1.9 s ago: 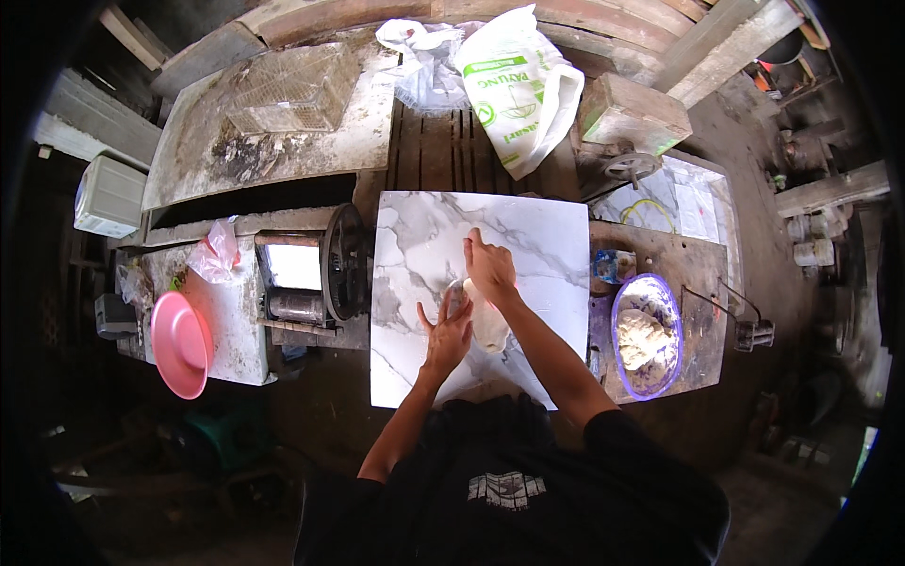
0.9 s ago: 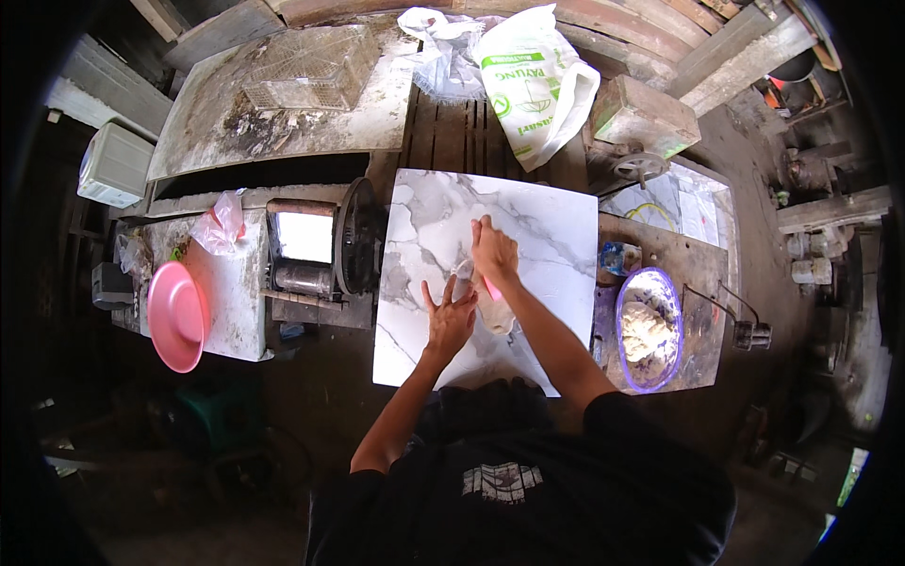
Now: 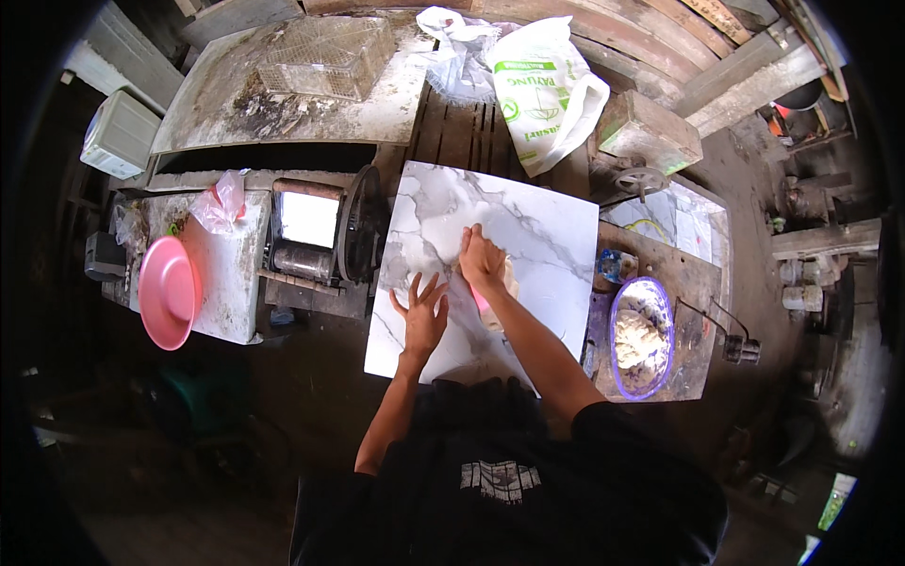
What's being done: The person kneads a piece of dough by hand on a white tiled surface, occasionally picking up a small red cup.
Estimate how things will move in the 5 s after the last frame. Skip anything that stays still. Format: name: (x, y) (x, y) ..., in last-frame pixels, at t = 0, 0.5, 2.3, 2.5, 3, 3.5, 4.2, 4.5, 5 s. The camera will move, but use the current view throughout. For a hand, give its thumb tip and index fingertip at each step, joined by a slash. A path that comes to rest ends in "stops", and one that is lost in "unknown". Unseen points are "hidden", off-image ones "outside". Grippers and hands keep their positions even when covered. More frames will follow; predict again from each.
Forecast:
small red plastic cup: (481, 297) (472, 284) (476, 274) (476, 270) (475, 260) (479, 274) (494, 255) (487, 266) (474, 286)
left hand: (445, 304)/(446, 289) (452, 297)/(454, 282) (450, 297)/(454, 279) (447, 305)/(451, 286) (455, 293)/(460, 274) (454, 294)/(457, 276) (453, 296)/(453, 277) (450, 292)/(451, 272) (458, 298)/(461, 276)
right hand: (465, 234)/(472, 239) (461, 237)/(466, 238) (479, 233)/(482, 233) (454, 233)/(460, 232) (474, 251)/(480, 248) (470, 292)/(486, 269) (441, 224)/(454, 206) (465, 273)/(472, 248) (467, 296)/(473, 272)

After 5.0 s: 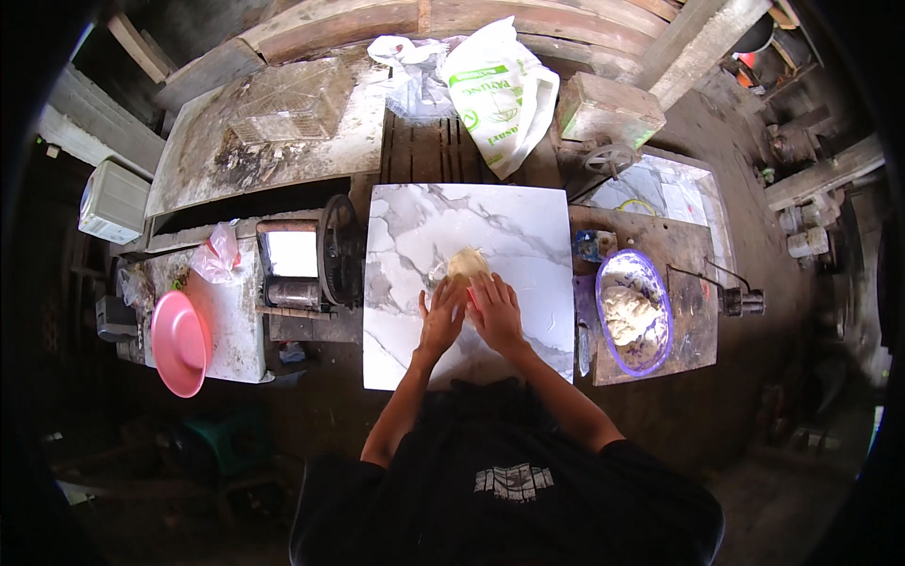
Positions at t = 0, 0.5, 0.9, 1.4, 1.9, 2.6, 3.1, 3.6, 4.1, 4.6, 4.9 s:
small red plastic cup: (475, 299) (477, 290) (458, 275) (480, 302) (481, 307) (475, 298) (471, 287) (447, 309) (458, 272) (487, 310) (480, 317)
left hand: (463, 313)/(462, 291) (453, 323)/(450, 303) (457, 309)/(456, 289) (465, 320)/(466, 293) (461, 321)/(461, 303) (467, 322)/(457, 288) (455, 316)/(445, 286) (438, 339)/(430, 320) (440, 317)/(437, 297) (450, 316)/(450, 296) (453, 319)/(452, 300)
right hand: (470, 310)/(472, 285) (432, 242)/(440, 221) (455, 273)/(460, 262) (475, 312)/(478, 290) (457, 262)/(465, 233) (480, 291)/(475, 278) (468, 304)/(471, 277) (444, 318)/(445, 301) (458, 283)/(459, 274) (485, 315)/(485, 304) (475, 319)/(477, 312)

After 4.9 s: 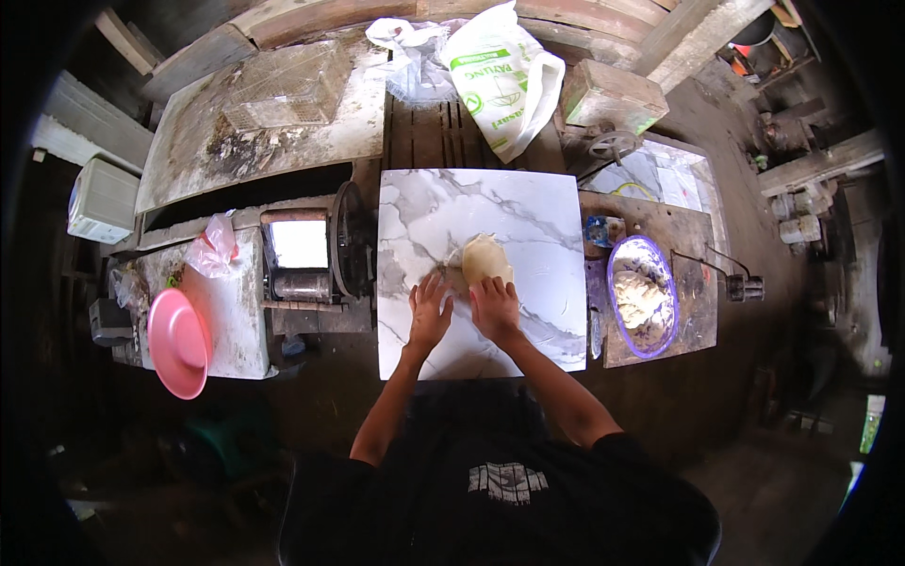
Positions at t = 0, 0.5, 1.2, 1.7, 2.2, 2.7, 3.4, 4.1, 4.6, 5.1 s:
small red plastic cup: (478, 299) (455, 258) (459, 238) (443, 239) (453, 269) (444, 235) (450, 260) (464, 278) (460, 279) (462, 292)
left hand: (451, 301)/(450, 282) (443, 295)/(440, 274) (440, 296)/(431, 266) (440, 305)/(431, 273) (442, 304)/(431, 272) (437, 296)/(427, 265) (437, 297)/(427, 267) (439, 292)/(430, 261) (442, 304)/(432, 274) (433, 302)/(425, 270)
right hand: (473, 301)/(474, 294) (454, 269)/(453, 260) (459, 243)/(459, 237) (439, 239)/(441, 239) (449, 275)/(451, 270) (438, 235)/(438, 227) (451, 274)/(444, 251) (459, 275)/(458, 269) (436, 253)/(426, 205) (457, 306)/(454, 285)

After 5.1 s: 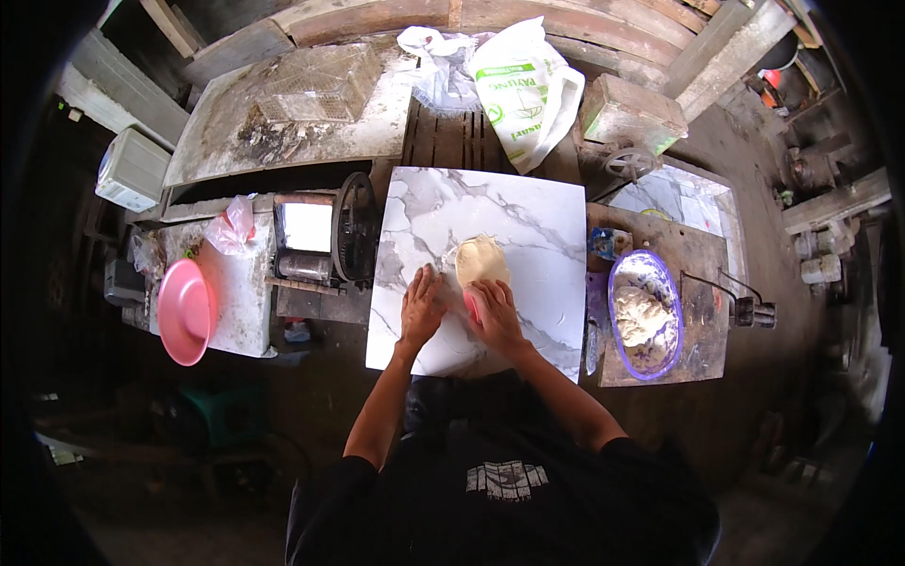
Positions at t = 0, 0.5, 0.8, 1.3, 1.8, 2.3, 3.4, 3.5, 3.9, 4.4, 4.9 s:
small red plastic cup: (474, 306) (467, 277) (475, 303) (464, 275) (477, 284) (472, 275) (460, 275) (469, 293) (480, 298) (458, 261) (462, 257)
left hand: (444, 313)/(440, 281) (450, 326)/(446, 295) (451, 312)/(443, 291) (449, 295)/(448, 284) (467, 320)/(463, 296) (458, 316)/(456, 293) (454, 319)/(453, 298) (455, 317)/(453, 296) (452, 313)/(449, 292) (449, 308)/(445, 288) (453, 300)/(449, 281)
right hand: (467, 319)/(467, 298) (440, 221)/(447, 197) (450, 253)/(454, 232) (468, 252)/(475, 266) (480, 288)/(479, 276) (475, 278)/(472, 268) (455, 269)/(461, 270) (443, 239)/(450, 235) (478, 296)/(482, 286) (457, 266)/(455, 253) (464, 273)/(460, 252)

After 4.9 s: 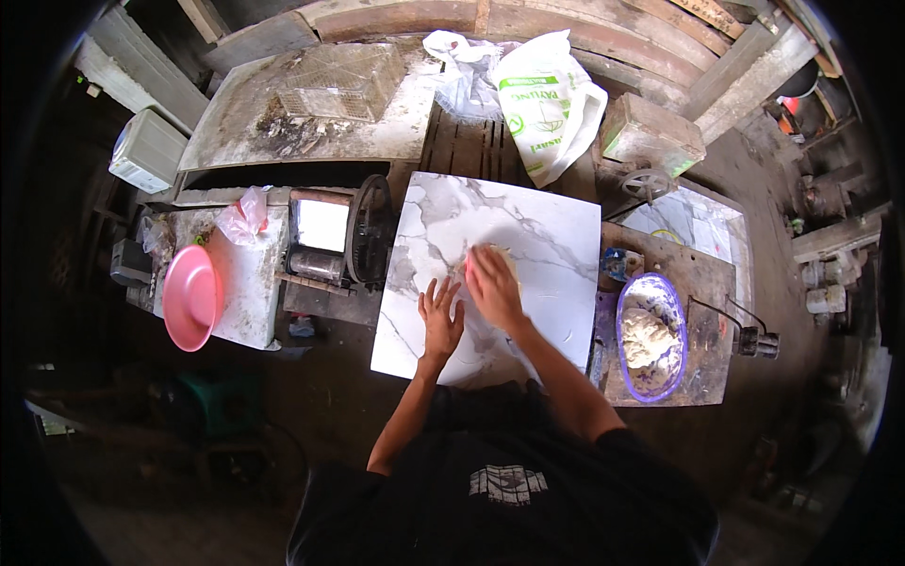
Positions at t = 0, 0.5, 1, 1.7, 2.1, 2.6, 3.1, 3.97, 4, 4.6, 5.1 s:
small red plastic cup: (472, 265) (464, 290) (460, 291) (505, 307) (500, 289) (500, 294) (501, 300) (497, 275) (496, 276) (492, 305) (497, 355)
right hand: (474, 280)/(471, 259) (465, 308)/(468, 280) (455, 321)/(457, 292) (499, 329)/(507, 298) (486, 253)/(492, 237) (492, 290)/(494, 279) (499, 321)/(498, 308) (471, 247)/(474, 229) (469, 243)/(472, 225) (487, 322)/(485, 299) (503, 328)/(505, 308)

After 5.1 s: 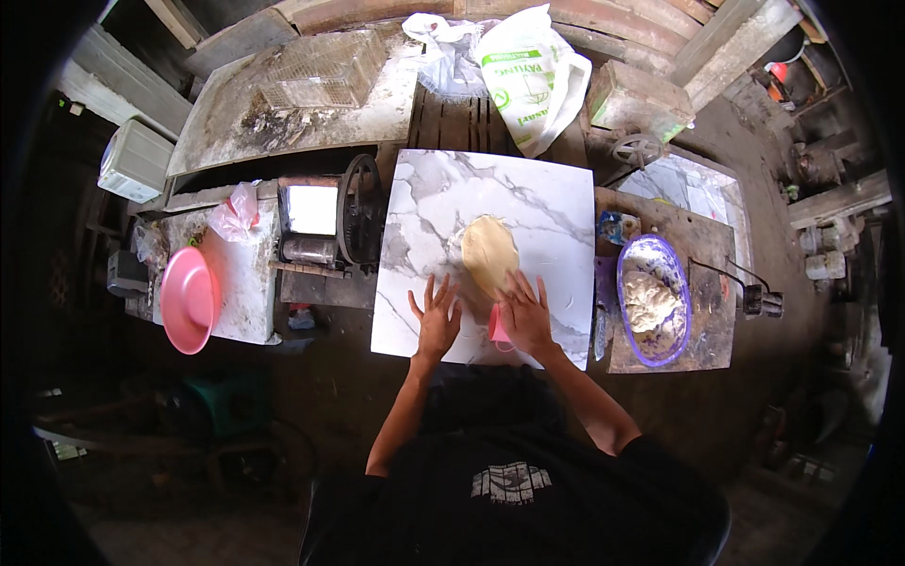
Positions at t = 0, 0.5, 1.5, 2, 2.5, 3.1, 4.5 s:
small red plastic cup: (499, 327) (517, 277) (566, 216) stops
left hand: (458, 308)/(457, 287) (468, 289)/(466, 267) (458, 265)/(457, 247) (458, 268)/(458, 255) (467, 271)/(465, 264) (477, 268)/(477, 260) (474, 300)/(471, 271)
right hand: (504, 304)/(504, 284) (513, 294)/(521, 275) (512, 275)/(516, 252) (470, 265)/(471, 261) (478, 267)/(476, 262) (492, 263)/(490, 255) (486, 298)/(488, 268)

